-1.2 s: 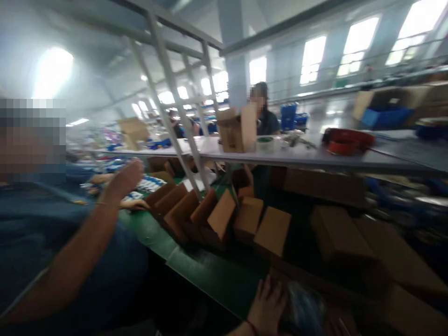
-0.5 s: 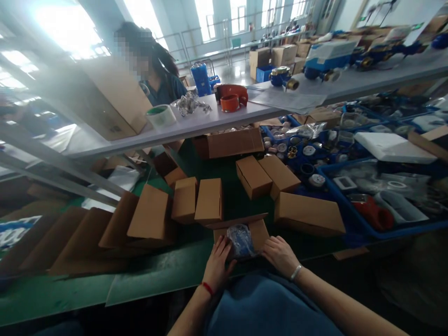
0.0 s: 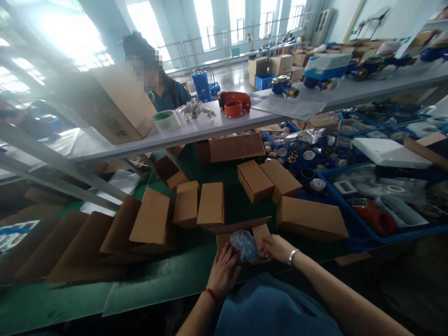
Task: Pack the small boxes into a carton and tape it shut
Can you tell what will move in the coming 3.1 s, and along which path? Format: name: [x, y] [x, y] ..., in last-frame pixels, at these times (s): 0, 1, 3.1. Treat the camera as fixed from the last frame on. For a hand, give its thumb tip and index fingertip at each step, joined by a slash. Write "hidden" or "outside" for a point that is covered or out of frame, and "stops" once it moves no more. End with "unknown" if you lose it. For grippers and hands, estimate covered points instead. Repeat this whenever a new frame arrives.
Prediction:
small brown cardboard box: [242, 243] [249, 244] [269, 243]
small brown cardboard box: [310, 218] [310, 218] [304, 227]
left hand: [236, 269]/[240, 254] [244, 273]/[246, 231] [223, 209]/[208, 197]

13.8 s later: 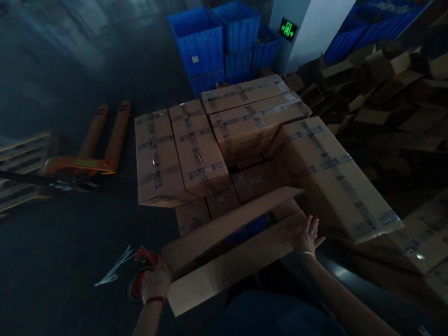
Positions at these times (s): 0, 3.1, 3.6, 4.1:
orange tape dispenser: [142, 273] [295, 216] [296, 214] [232, 252]
long cardboard carton: [234, 247] [251, 226] [247, 233] [242, 241]
left hand: [167, 257]/[164, 257] [294, 211]/[285, 219] [295, 209]/[285, 217] [233, 247]/[225, 254]
right hand: [289, 228]/[314, 220] [292, 207]/[292, 211] unknown

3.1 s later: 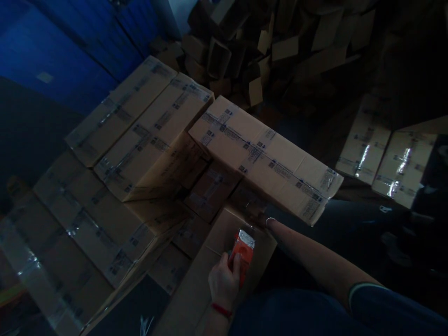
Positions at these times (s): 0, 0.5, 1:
orange tape dispenser: [242, 255] [241, 253] outside
long cardboard carton: [214, 275] [208, 296] [202, 323]
left hand: [236, 254]/[233, 265] [236, 254]/[233, 261] outside

